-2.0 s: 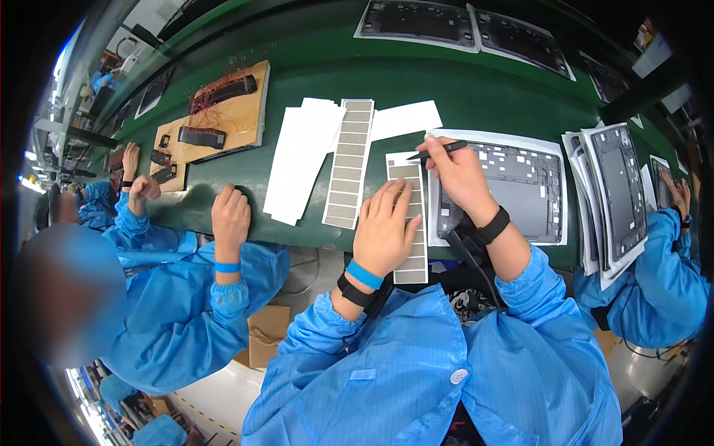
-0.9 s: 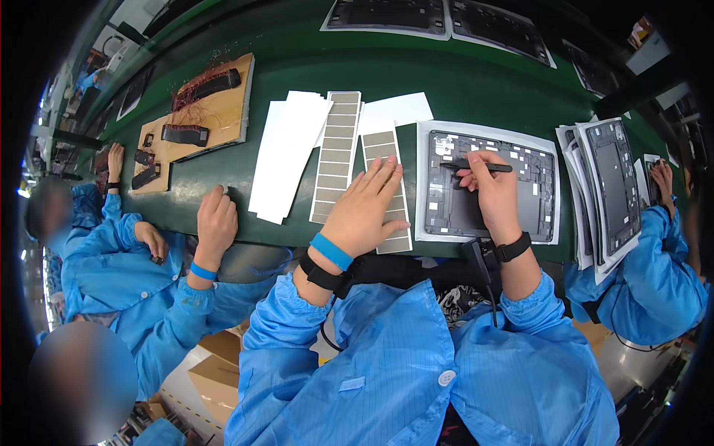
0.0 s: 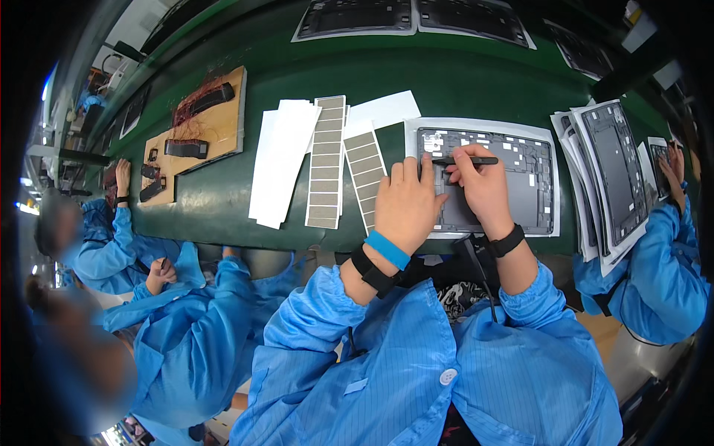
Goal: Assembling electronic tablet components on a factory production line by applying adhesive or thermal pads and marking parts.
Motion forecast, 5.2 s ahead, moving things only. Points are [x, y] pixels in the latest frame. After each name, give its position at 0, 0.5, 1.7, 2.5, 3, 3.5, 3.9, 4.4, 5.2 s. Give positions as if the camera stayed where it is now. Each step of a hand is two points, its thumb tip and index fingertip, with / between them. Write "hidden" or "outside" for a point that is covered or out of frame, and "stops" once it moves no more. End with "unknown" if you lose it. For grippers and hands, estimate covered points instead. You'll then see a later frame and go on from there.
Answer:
black tweezers: [466, 161] [467, 156] [431, 150] [465, 203] [485, 200] [418, 136] [465, 121] [574, 216] [569, 216]
strip of gray adhesive pads: [367, 182] [367, 182] [389, 213] [379, 187] [379, 187] [382, 196] [387, 195] [378, 181] [378, 181]
left hand: [442, 197]/[427, 158] [439, 197]/[420, 157] [406, 221]/[398, 181] [414, 244]/[407, 207] [437, 235]/[423, 199] [405, 228]/[401, 192] [406, 225]/[404, 187] [478, 257]/[480, 226] [530, 237]/[543, 204]
right hand: [457, 151]/[452, 156] [459, 146]/[453, 153] [423, 144]/[418, 148] [456, 197]/[449, 197] [477, 189]/[468, 192] [408, 130]/[408, 138] [458, 114]/[447, 112] [572, 208]/[564, 203] [565, 210]/[561, 207]

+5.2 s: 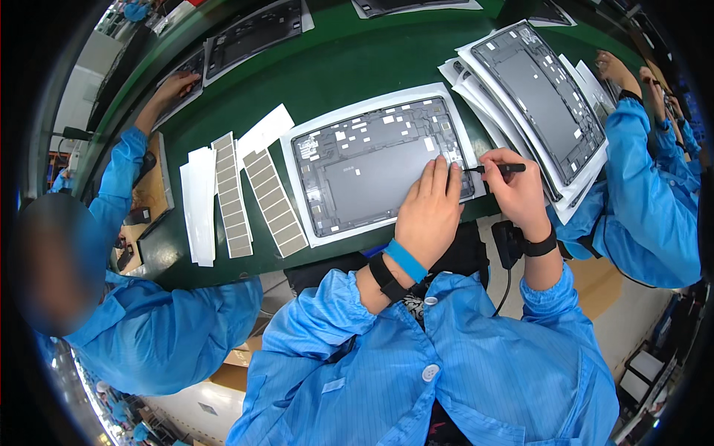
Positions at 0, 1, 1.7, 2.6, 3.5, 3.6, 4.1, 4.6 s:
black tweezers: [496, 168] [499, 167] [495, 170] [469, 180] [418, 94] [411, 95] [395, 90] [342, 82]
gray tablet housing on white sheet: [382, 165] [382, 165] [382, 165] [378, 167] [309, 78] [310, 75] [301, 64] [260, 57]
gray tablet housing on white sheet: [254, 36] [254, 36] [254, 36] [254, 36] [254, 36] [254, 36] [196, 57] [172, 29]
left hand: [457, 205]/[457, 165] [458, 202]/[452, 165] [460, 202]/[459, 164] [321, 186]/[304, 192] [258, 87]/[246, 87] [248, 68]/[235, 68] [252, 52]/[248, 57] [187, 30]/[183, 34]
right hand: [487, 163]/[483, 161] [488, 163]/[486, 160] [483, 166]/[483, 165] [468, 191]/[463, 175] [413, 137]/[408, 99] [406, 135]/[403, 98] [385, 115]/[385, 85] [335, 100]/[338, 83]

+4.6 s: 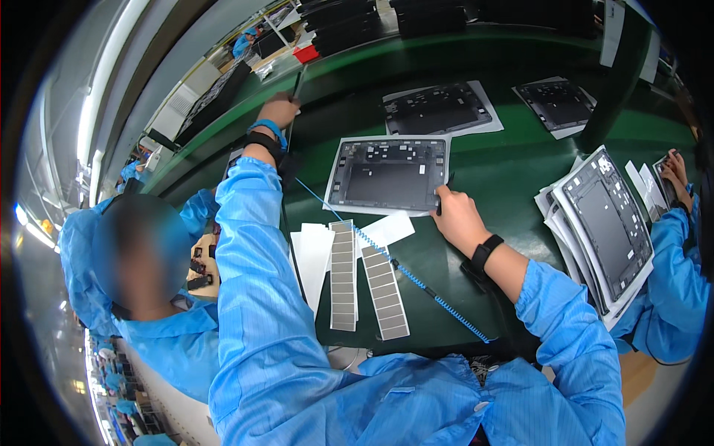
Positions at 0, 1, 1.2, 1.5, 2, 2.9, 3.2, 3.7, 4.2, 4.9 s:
black tweezers: [444, 195] hidden hidden hidden hidden [532, 271] [513, 248] [488, 222] [488, 206] hidden
gray tablet housing on white sheet: [388, 174] [408, 137] stops
gray tablet housing on white sheet: [295, 106] [295, 112] [367, 104] [486, 229] [481, 264] [470, 264] [461, 313] [482, 278] [485, 266] hidden
gray tablet housing on white sheet: [437, 109] [437, 109] [437, 109] [437, 109] [299, 148] [356, 99] [552, 140] [473, 101] [268, 245] [613, 381]
left hand: [299, 101]/[294, 103] [280, 115]/[269, 130] [373, 153]/[363, 158] [541, 267]/[538, 263] [343, 132]/[336, 136] [279, 95]/[288, 97] [404, 74]/[411, 67] [331, 28]/[341, 31] [68, 264]/[76, 223] [435, 379]/[437, 227]
right hand: [435, 211]/[440, 196] [365, 137]/[367, 128] [454, 125]/[425, 139] [549, 235]/[552, 223] [538, 251]/[536, 234] [518, 270]/[523, 249] [510, 245]/[484, 221] [467, 257]/[474, 223] [466, 240]/[478, 203] [563, 284]/[523, 270]

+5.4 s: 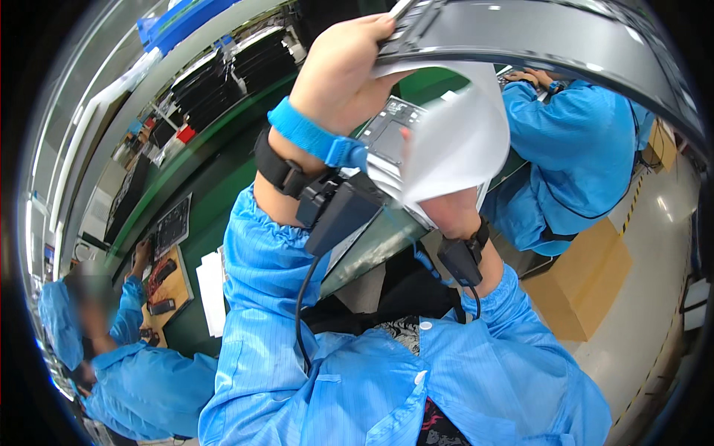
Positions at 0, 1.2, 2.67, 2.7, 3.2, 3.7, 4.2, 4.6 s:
black tweezers: hidden hidden [307, 185] [307, 185] [336, 233] [349, 230] [291, 266] [294, 269]
strip of gray adhesive pads: [265, 275] [265, 275] [265, 275] [265, 275] [278, 279] [268, 299] [265, 313] [266, 314]
gray tablet housing on white sheet: hidden [326, 220] [326, 234] [326, 233] [318, 233] stops
gray tablet housing on white sheet: [535, 39] [413, 149] stops
left hand: [394, 19]/[416, 19] [317, 193]/[310, 190] [320, 287]/[303, 277] [319, 286]/[303, 277] [284, 315]/[276, 288] [298, 306]/[280, 286] [305, 310]/[289, 294] [305, 309]/[292, 292]
right hand: [465, 140]/[426, 125] [491, 166]/[495, 165] [312, 214]/[305, 191] [311, 212]/[304, 189] [343, 256]/[331, 238] [348, 245]/[339, 231] [281, 268]/[285, 273] [285, 273]/[291, 274]

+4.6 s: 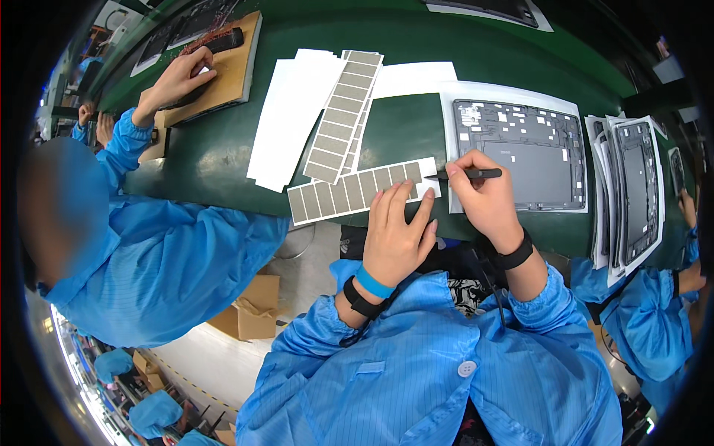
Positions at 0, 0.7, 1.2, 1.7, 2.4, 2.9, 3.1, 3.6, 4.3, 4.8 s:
black tweezers: [465, 174] [515, 148] [504, 138] [506, 133] [463, 167] [512, 176] [509, 185] [508, 186] [458, 159] [598, 186]
left hand: [429, 224]/[432, 194] [446, 195]/[441, 174] [461, 173]/[453, 145] [472, 173]/[462, 134] [440, 237]/[429, 196] [441, 225]/[429, 194] [455, 215]/[446, 188] [467, 215]/[458, 183] [451, 225]/[435, 183] [492, 209]/[485, 184]
right hand: [449, 168]/[451, 173] [509, 134]/[502, 122] [493, 128]/[488, 125] [494, 123]/[490, 123] [452, 161]/[453, 167] [503, 162]/[493, 151] [502, 174]/[493, 165] [497, 177]/[490, 171] [446, 155]/[445, 161] [595, 174]/[588, 162]

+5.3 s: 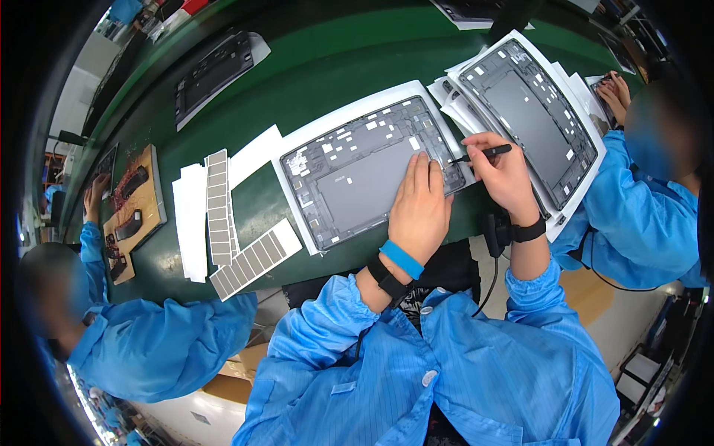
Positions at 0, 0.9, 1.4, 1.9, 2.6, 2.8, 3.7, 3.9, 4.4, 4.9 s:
black tweezers: [482, 154] [506, 154] [463, 192] [443, 181] [450, 189] [450, 189] [461, 181] [461, 183] [468, 160] [461, 173]
gray tablet housing on white sheet: [371, 173] [371, 173] [368, 171] [311, 38] [268, 43] stops
gray tablet housing on white sheet: [214, 74] [214, 74] [214, 74] [214, 74] [192, 98] [197, 94] [162, 30] [177, 43] [325, 171] [343, 168]
left hand: [447, 196]/[435, 162] [453, 191]/[442, 150] [300, 195]/[292, 201] [250, 47]/[248, 52] [162, 110]/[163, 113] [159, 114]/[160, 118] [112, 52]/[121, 62] [81, 91]/[100, 84] [246, 185]/[248, 172] [295, 236]/[273, 210]
right hand: [470, 149]/[465, 143] [489, 145]/[485, 140] [461, 198]/[455, 177] [442, 192]/[437, 173] [458, 205]/[444, 184] [458, 207]/[445, 184] [454, 190]/[444, 171] [451, 184]/[436, 162] [453, 156]/[452, 138] [453, 168]/[450, 147]

